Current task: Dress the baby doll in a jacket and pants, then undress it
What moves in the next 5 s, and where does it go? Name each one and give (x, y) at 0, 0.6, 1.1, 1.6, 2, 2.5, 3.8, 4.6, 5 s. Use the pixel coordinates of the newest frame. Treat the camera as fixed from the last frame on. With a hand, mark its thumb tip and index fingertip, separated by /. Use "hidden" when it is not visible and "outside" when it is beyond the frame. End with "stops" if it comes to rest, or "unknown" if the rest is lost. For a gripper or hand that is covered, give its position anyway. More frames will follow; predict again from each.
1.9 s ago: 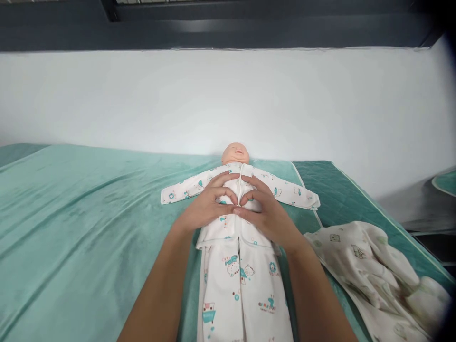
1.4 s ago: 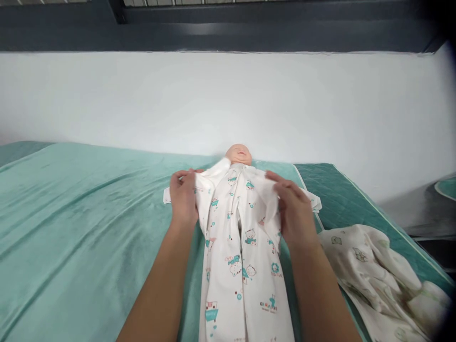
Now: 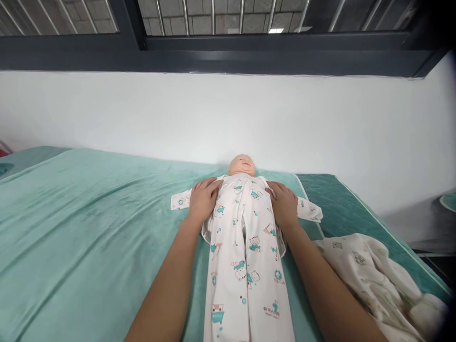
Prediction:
baby doll: (242, 188) (242, 188) (242, 188) (241, 191) (243, 192) (257, 199) (252, 195) (236, 186) (236, 186)
white baby jacket with teal prints: (269, 199) (272, 196) (278, 223) (208, 226) (209, 226) (217, 222) (212, 223) (286, 213) (286, 217)
left hand: (216, 190)/(224, 182) (203, 190)/(211, 183) (209, 193)/(212, 182) (209, 198)/(209, 183) (208, 197)/(208, 185) (196, 197)/(200, 185) (211, 194)/(215, 183) (276, 197)/(278, 192) (279, 197)/(279, 190)
right hand: (269, 190)/(266, 183) (281, 192)/(270, 181) (278, 199)/(269, 185) (219, 190)/(212, 186) (213, 195)/(210, 186) (230, 186)/(226, 182) (288, 194)/(284, 188) (297, 194)/(291, 193) (293, 194)/(289, 192)

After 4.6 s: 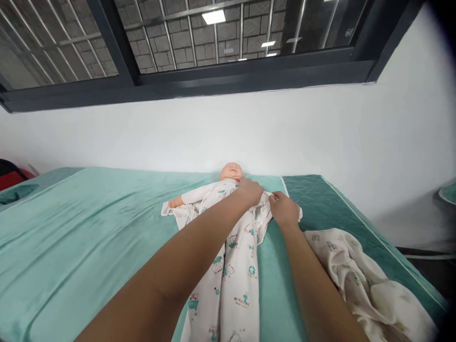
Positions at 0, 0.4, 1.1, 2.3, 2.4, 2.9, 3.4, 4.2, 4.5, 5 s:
white baby jacket with teal prints: (264, 215) (264, 218) (262, 222) (261, 224) (250, 227) stops
white baby pants with teal prints: (229, 271) (229, 271) (229, 271) (229, 271) (229, 271) (217, 260) (213, 267) (212, 282) (215, 279) (216, 281)
left hand: (255, 200)/(259, 196) (259, 200)/(261, 193) (260, 200)/(263, 196) (257, 196)/(260, 190) (261, 196)/(263, 190) (217, 189)/(219, 185) (212, 200)/(207, 199) (206, 206)/(198, 216) (201, 207)/(192, 221) (196, 220)/(194, 224)
right hand: (275, 196)/(271, 195) (271, 196)/(270, 195) (276, 199)/(274, 200) (296, 193)/(293, 189) (295, 193)/(291, 186) (243, 200)/(242, 189) (217, 199)/(219, 187) (223, 203)/(239, 217) (235, 209)/(250, 222) (235, 226)/(242, 230)

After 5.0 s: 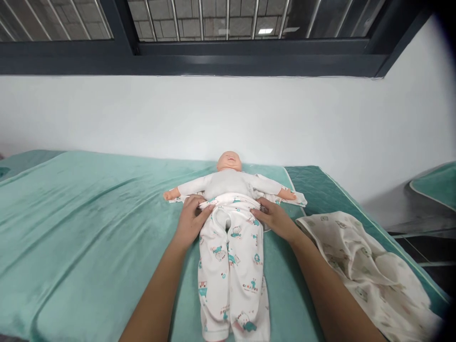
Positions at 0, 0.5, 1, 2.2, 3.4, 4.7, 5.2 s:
white baby pants with teal prints: (232, 261) (234, 250) (234, 252) (234, 246) (235, 244) (232, 262) (236, 270)
left hand: (212, 204)/(209, 208) (219, 190)/(217, 193) (216, 192)/(216, 188) (217, 192)/(216, 188) (216, 191)/(216, 188) (220, 203)/(219, 211) (217, 212)/(217, 213)
right hand: (251, 210)/(256, 213) (253, 199)/(255, 204) (253, 195)/(250, 185) (248, 182)/(245, 184) (251, 181)/(243, 175) (243, 207)/(247, 211) (247, 218)/(254, 216)

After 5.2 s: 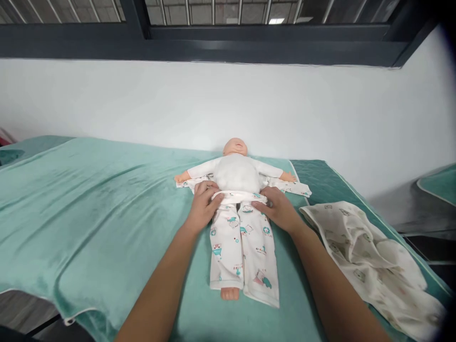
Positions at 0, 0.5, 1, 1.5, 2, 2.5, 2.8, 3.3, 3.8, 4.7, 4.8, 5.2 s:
white baby pants with teal prints: (242, 243) (240, 245) (239, 224) (240, 228) (241, 234) (241, 238) (237, 246) (237, 284) (219, 303) (201, 293) (206, 285) (206, 282)
left hand: (223, 195)/(223, 197) (228, 209)/(224, 196) (232, 192)/(227, 185) (230, 217)/(224, 211) (230, 218)/(225, 215) (235, 285)/(225, 233) (233, 280)/(223, 247) outside/(211, 281) unknown
right hand: (252, 203)/(258, 202) (249, 212)/(257, 203) (249, 193)/(255, 192) (260, 206)/(254, 198) (251, 223)/(255, 226) (247, 261)/(251, 230) (243, 275)/(248, 246) unknown

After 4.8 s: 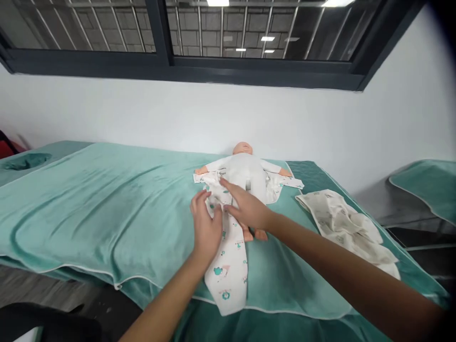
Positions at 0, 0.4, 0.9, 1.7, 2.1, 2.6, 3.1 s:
baby doll: (247, 176) (247, 176) (247, 176) (247, 176) (247, 175) (212, 171) (166, 173)
left hand: (219, 203)/(215, 192) (241, 217)/(240, 219) (239, 215)/(238, 222) (238, 185)/(233, 181) (240, 168)/(242, 175) (197, 163)/(205, 169) (153, 169)/(161, 179)
right hand: (229, 204)/(222, 177) (256, 207)/(251, 203) (271, 208)/(268, 203) (273, 190)/(272, 192) (251, 147)/(261, 148) (217, 143)/(226, 144) (176, 150)/(193, 147)

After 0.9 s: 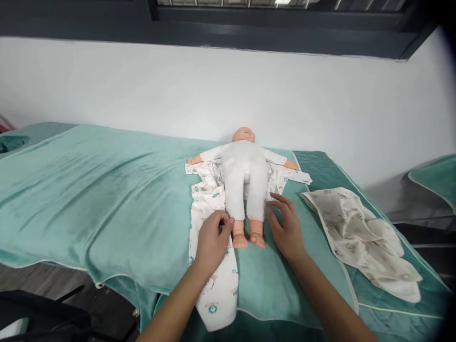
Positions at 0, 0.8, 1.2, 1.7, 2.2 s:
baby doll: (246, 168) (246, 168) (246, 167) (204, 163) (152, 163)
left hand: (232, 218)/(230, 226) (232, 182)/(227, 176) (236, 161)/(239, 169) (182, 154)/(195, 161) (135, 159)/(146, 170)
right hand: (271, 210)/(268, 205) (275, 189)/(273, 191) (253, 135)/(264, 136) (211, 129)/(223, 130) (163, 137)/(185, 133)

